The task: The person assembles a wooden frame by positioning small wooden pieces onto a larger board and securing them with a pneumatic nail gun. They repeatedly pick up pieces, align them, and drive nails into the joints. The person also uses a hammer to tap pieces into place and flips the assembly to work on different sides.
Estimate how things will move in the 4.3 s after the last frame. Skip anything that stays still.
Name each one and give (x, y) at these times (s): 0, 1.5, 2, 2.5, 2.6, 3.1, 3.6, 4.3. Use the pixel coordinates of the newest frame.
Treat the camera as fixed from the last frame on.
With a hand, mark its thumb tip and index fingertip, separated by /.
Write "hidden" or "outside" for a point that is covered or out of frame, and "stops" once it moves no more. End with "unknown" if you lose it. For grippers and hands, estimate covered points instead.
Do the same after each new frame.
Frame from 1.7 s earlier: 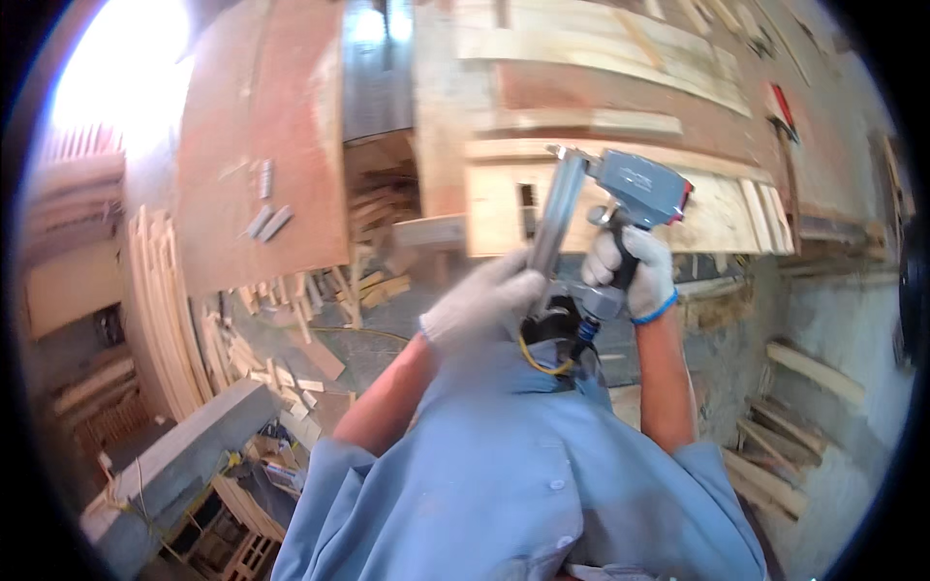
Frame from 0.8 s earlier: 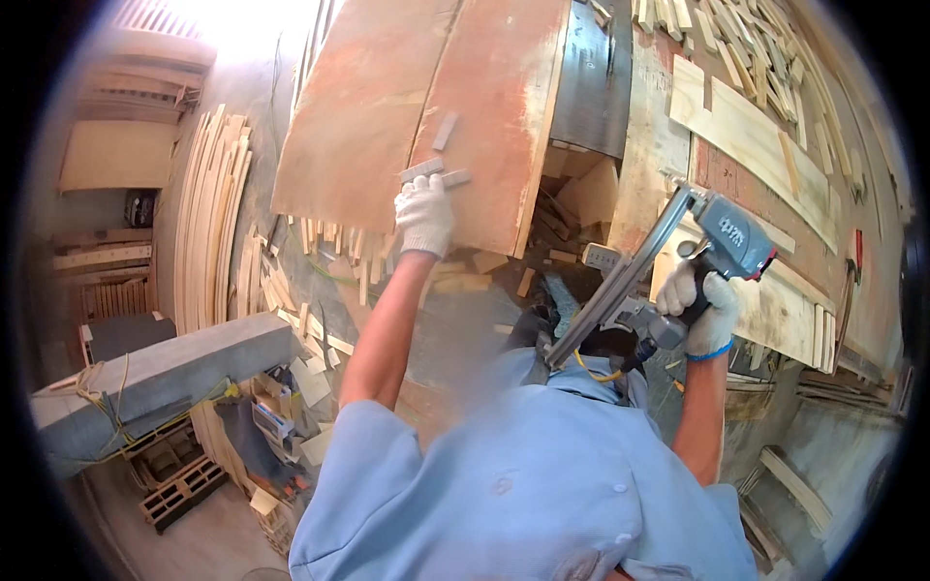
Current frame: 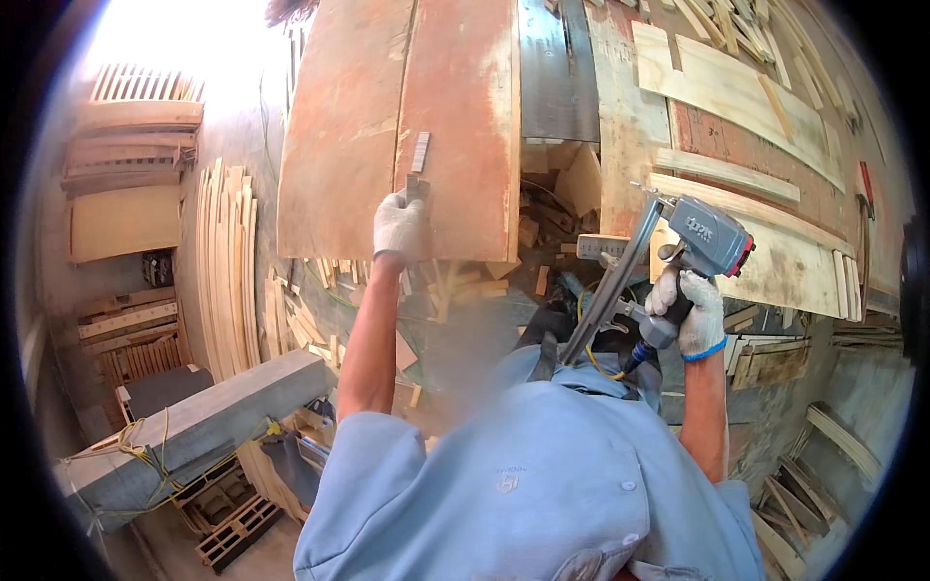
gray pneumatic nail gun: (700, 247) (798, 300) (841, 315) (832, 339) (831, 348) (798, 366) (831, 310) (841, 289)
stained notched plywood board: (759, 264) (759, 264) (759, 264) (759, 264) (759, 264) (759, 264) (773, 239) (779, 231)
long pale wooden slat: (727, 174) (727, 174) (727, 174) (727, 174) (727, 174) (748, 171) (793, 209) (821, 217)
silver strip of nails: (413, 189) (812, 277) hidden hidden hidden hidden hidden hidden
left hand: (423, 197)/(417, 208) (771, 284)/(784, 259) (765, 343)/(770, 315) (813, 312)/(798, 298) (785, 302)/(773, 280) (741, 175)/(744, 163) (787, 203)/(790, 207) (820, 216)/(812, 213)
right hand: (687, 271)/(662, 255) (789, 329)/(771, 297) (838, 340)/(831, 312) (829, 358)/(819, 327) (828, 363)/(817, 333) (796, 367)/(787, 351) (825, 314)/(815, 294) (834, 300)/(827, 282)

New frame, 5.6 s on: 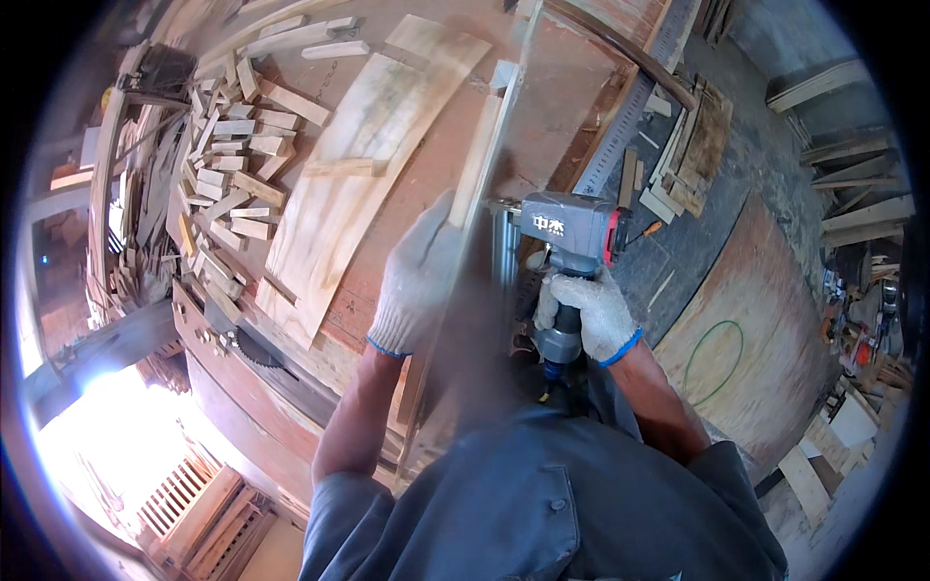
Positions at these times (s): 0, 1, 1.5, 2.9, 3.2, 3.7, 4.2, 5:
gray pneumatic nail gun: (567, 235) (564, 235) (567, 235) (563, 236) (560, 234) (610, 212) (623, 190) (448, 365)
stained notched plywood board: (468, 240) (467, 239) (468, 243) (464, 244) (462, 246) (425, 246) (492, 347) (558, 376)
long pale wooden slat: (468, 182) (466, 181) (468, 178) (468, 176) (464, 177) (386, 170) hidden hidden
left hand: (456, 228)/(452, 194) (452, 233)/(446, 198) (453, 232)/(447, 199) (458, 236)/(440, 197) (470, 240)/(440, 201) (383, 237)/(375, 235) (443, 402)/(445, 382) (491, 417)/(500, 399)
right hand: (553, 282)/(535, 262) (552, 282)/(534, 263) (550, 282)/(533, 264) (550, 280)/(538, 268) (545, 280)/(536, 272) (600, 254)/(576, 237) (637, 234)/(606, 223) (489, 397)/(486, 365)

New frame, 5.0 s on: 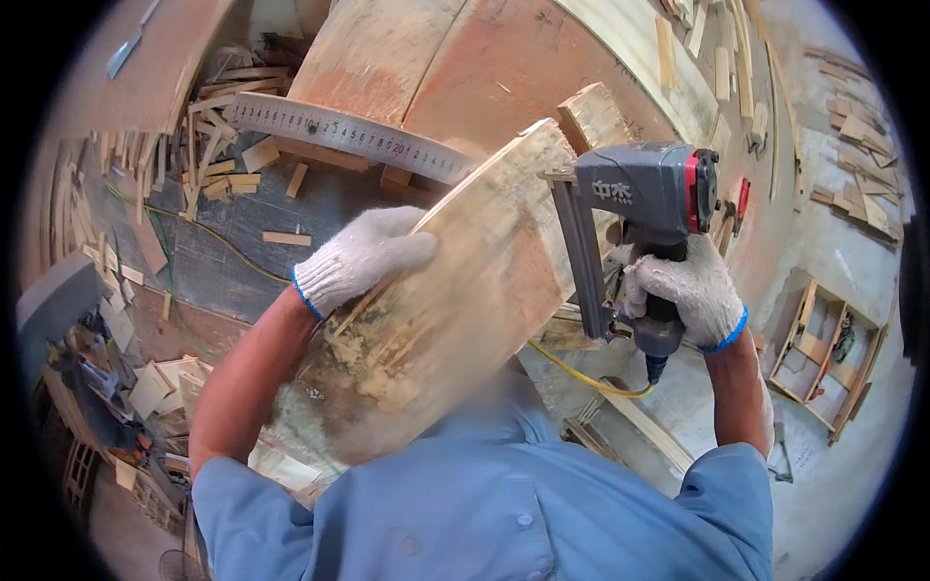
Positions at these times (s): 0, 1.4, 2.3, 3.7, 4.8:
gray pneumatic nail gun: (639, 200) (642, 160) (668, 169) (636, 188) (580, 235)
stained notched plywood board: (450, 298) (421, 330) (478, 272) (504, 261) (496, 259)
left hand: (438, 247)/(437, 243) (300, 400)/(299, 376) (347, 294)/(348, 278) (423, 236)/(405, 236) (443, 236)/(424, 222)
right hand: (635, 268)/(622, 241) (631, 211)/(627, 198) (661, 208)/(644, 199) (620, 235)/(613, 220) (563, 296)/(559, 274)

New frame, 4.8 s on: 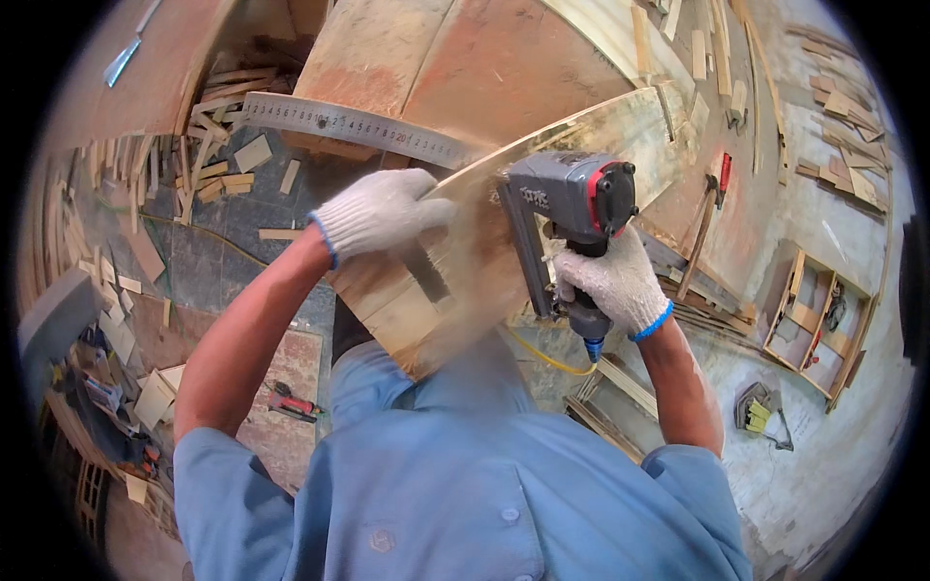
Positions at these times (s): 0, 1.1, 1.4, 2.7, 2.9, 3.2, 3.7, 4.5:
gray pneumatic nail gun: (570, 206) (551, 206) (551, 189) (708, 263) (701, 247) (642, 229) (592, 233) (657, 167)
stained notched plywood board: (494, 232) (487, 202) (500, 203) (570, 197) (523, 247) (479, 285) (470, 286) (488, 246)
left hand: (446, 213)/(426, 203) (378, 231)/(372, 248) (374, 226)/(371, 239) (531, 129)/(487, 142) (463, 202)/(427, 216) (423, 264)/(398, 287) (426, 255)/(399, 277) (405, 225)/(383, 249)
right hand: (558, 260)/(553, 242) (526, 253)/(527, 236) (530, 239)/(532, 228) (681, 294)/(678, 275) (678, 287)/(673, 261) (634, 277)/(631, 250) (586, 284)/(581, 264) (678, 185)/(681, 182)

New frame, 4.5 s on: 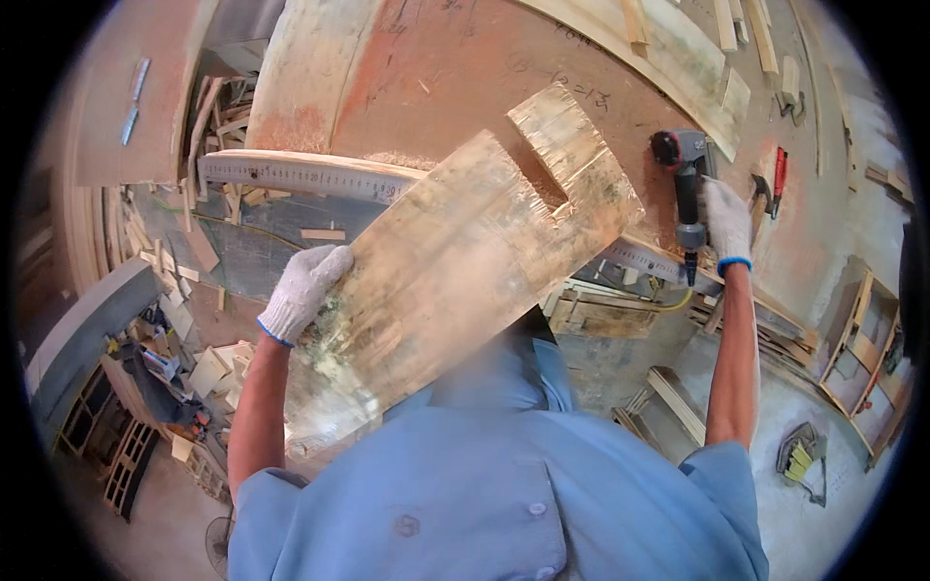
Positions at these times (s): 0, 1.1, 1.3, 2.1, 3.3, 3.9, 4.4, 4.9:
gray pneumatic nail gun: (684, 163) (688, 170) (688, 170) (688, 170) (667, 154) (716, 216) (704, 311) (700, 279)
stained notched plywood board: (443, 269) (445, 277) (444, 269) (443, 282) (420, 122) (521, 93) (582, 157) (589, 148)
claw hammer with wooden handle: (757, 215) (677, 264) (633, 273) (533, 284) (748, 240) stops
left hand: (345, 255)/(338, 274) (349, 293)/(351, 303) (349, 284)/(350, 296) (357, 282)/(358, 291) (367, 119)/(306, 153) (618, 50)/(554, 45) (639, 88)/(613, 83) outside
right hand: (707, 185)/(714, 180) (658, 296)/(656, 291) (582, 339)/(579, 335) (542, 337)/(552, 345) (691, 210)/(706, 206) (692, 257)/(692, 253) (655, 339)/(649, 338) (649, 307)/(647, 305)

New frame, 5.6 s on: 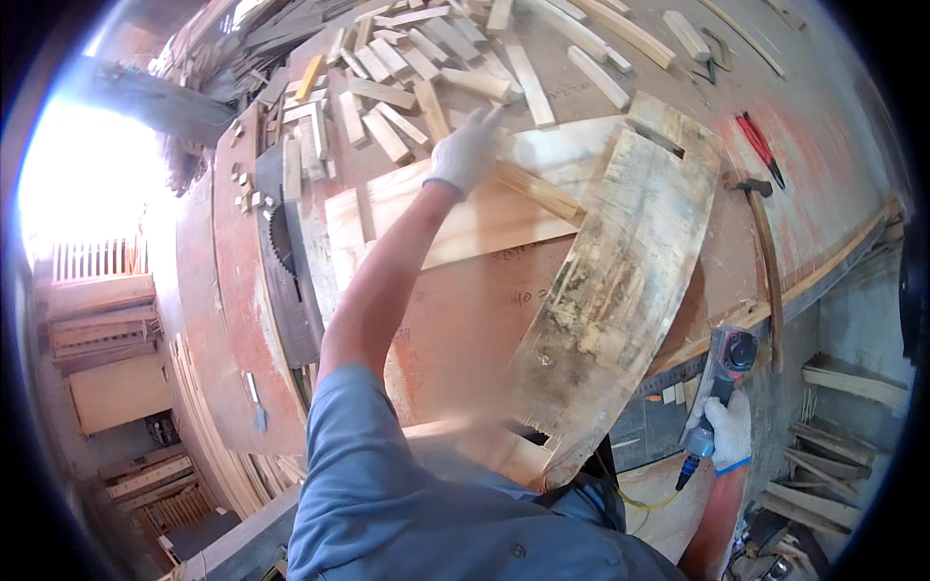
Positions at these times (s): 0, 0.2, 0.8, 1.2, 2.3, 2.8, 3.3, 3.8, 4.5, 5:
gray pneumatic nail gun: (729, 363) (727, 364) (731, 359) (731, 362) (651, 495) (575, 512) (574, 519) (579, 526) (584, 536) (567, 524)
short wooden block: (387, 137) (387, 137) (386, 128) (404, 184) (456, 374) (456, 371) (482, 381) (489, 375) hidden hidden
left hand: (489, 141)/(494, 112) (423, 135)/(399, 118) (415, 147)/(401, 131) (374, 201)/(391, 181) (413, 372)/(425, 353) (413, 355)/(425, 349) (474, 362)/(484, 363) (494, 366)/(504, 362) (513, 380)/(528, 375) (516, 376)/(529, 368)
right hand: (707, 403)/(704, 396) (707, 403)/(704, 394) (713, 398)/(708, 390) (715, 393)/(707, 390) (637, 495)/(642, 482) (567, 515)/(571, 501) (561, 521)/(565, 506) (572, 532)/(581, 514) (614, 544)/(631, 520) (599, 539)/(617, 510)

